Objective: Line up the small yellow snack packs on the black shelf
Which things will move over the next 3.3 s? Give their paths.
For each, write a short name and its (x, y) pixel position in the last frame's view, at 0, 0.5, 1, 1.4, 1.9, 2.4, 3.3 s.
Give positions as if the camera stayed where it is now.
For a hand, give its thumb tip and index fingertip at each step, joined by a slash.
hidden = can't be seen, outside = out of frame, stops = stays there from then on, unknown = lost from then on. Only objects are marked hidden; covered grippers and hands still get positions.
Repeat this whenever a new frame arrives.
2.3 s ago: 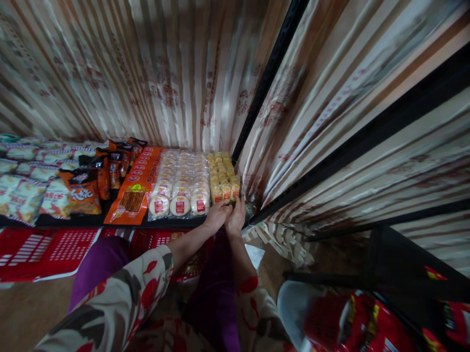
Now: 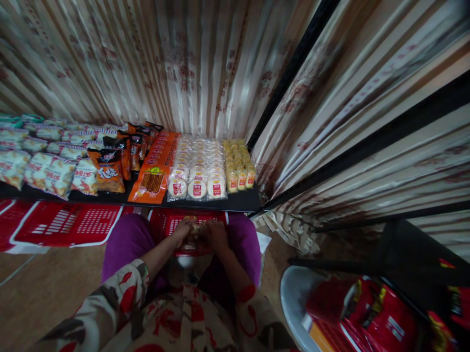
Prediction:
small yellow snack pack with red label: (195, 229) (203, 230) (211, 224) (219, 219) (233, 212) (240, 201) (237, 186)
left hand: (194, 230)/(197, 222) (199, 225)/(201, 220) (204, 214)/(209, 220) (210, 212)/(215, 217) (232, 224)/(229, 224) (243, 212)/(240, 211) (231, 201)/(233, 195)
right hand: (208, 228)/(205, 225) (209, 236)/(204, 224) (217, 227)/(214, 219) (226, 220)/(226, 212) (236, 208)/(236, 201) (237, 208)/(241, 201) (236, 194)/(241, 186)

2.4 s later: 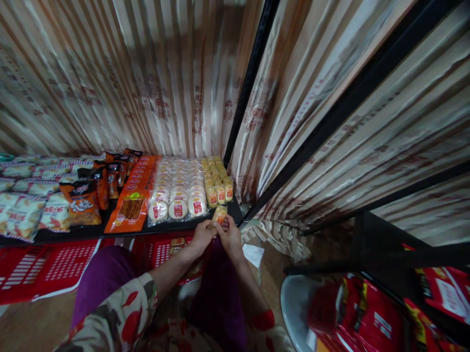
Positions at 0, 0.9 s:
small yellow snack pack with red label: (219, 216) (216, 201)
left hand: (222, 226)/(220, 226) (210, 217)/(213, 210)
right hand: (216, 223)/(221, 215) (216, 209)/(220, 200)

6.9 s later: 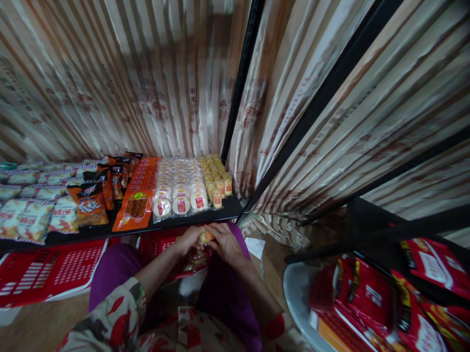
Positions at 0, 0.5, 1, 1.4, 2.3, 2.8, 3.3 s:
small yellow snack pack with red label: (206, 238) (212, 233) (219, 225) (224, 218) (230, 202) (227, 194) (225, 193)
left hand: (208, 229)/(210, 239) (215, 226)/(216, 236) (222, 213)/(221, 225) (224, 212)/(222, 219) (225, 210)/(227, 206) (222, 207)/(223, 203) (221, 208)/(222, 204)
right hand: (211, 242)/(205, 227) (217, 239)/(210, 225) (220, 232)/(219, 221) (223, 223)/(226, 214) (229, 208)/(234, 200) (226, 199)/(232, 190) (227, 199)/(230, 191)

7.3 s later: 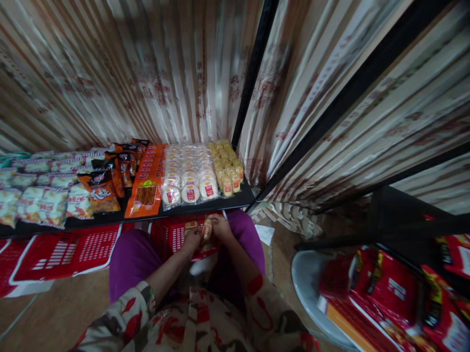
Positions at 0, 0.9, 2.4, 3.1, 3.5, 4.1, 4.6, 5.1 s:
small yellow snack pack with red label: (207, 231) (230, 204) (244, 180) stops
left hand: (204, 235)/(206, 233) (228, 214)/(229, 213) (234, 200)/(235, 187) (235, 200)/(236, 187) (230, 203)/(239, 199) unknown
right hand: (213, 223)/(207, 219) (234, 208)/(235, 201) (244, 181)/(244, 178) (239, 192)/(243, 179) (243, 195)/(242, 184) (194, 235)/(191, 236) unknown

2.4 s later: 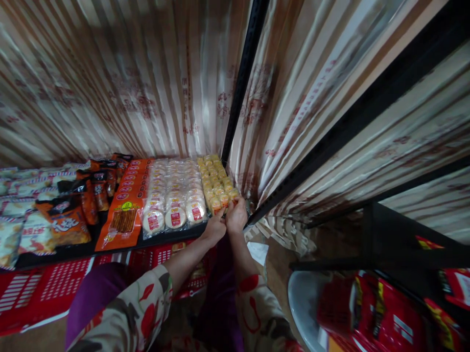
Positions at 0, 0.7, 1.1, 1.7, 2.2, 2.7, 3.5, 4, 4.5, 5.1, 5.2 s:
small yellow snack pack with red label: hidden hidden hidden (178, 269) (177, 270) (177, 268) (178, 269) (185, 271) (201, 259) (222, 236) (224, 235)
left hand: (223, 223)/(224, 207) (223, 224)/(225, 208) (219, 228)/(228, 223) unknown
right hand: (233, 202)/(234, 198) (228, 213)/(232, 199) (232, 218)/(232, 205) (179, 263)/(176, 264) unknown

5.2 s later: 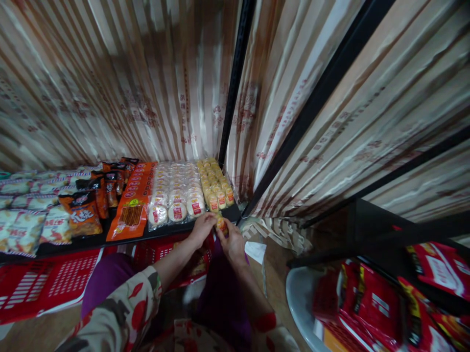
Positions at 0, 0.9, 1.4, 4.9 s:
small yellow snack pack with red label: (221, 225) (224, 203) stops
left hand: (216, 221)/(218, 218) (222, 213)/(225, 208) (222, 214)/(223, 206) unknown
right hand: (220, 228)/(223, 219) (225, 207)/(230, 201) (225, 210)/(230, 201) (184, 255)/(181, 260)

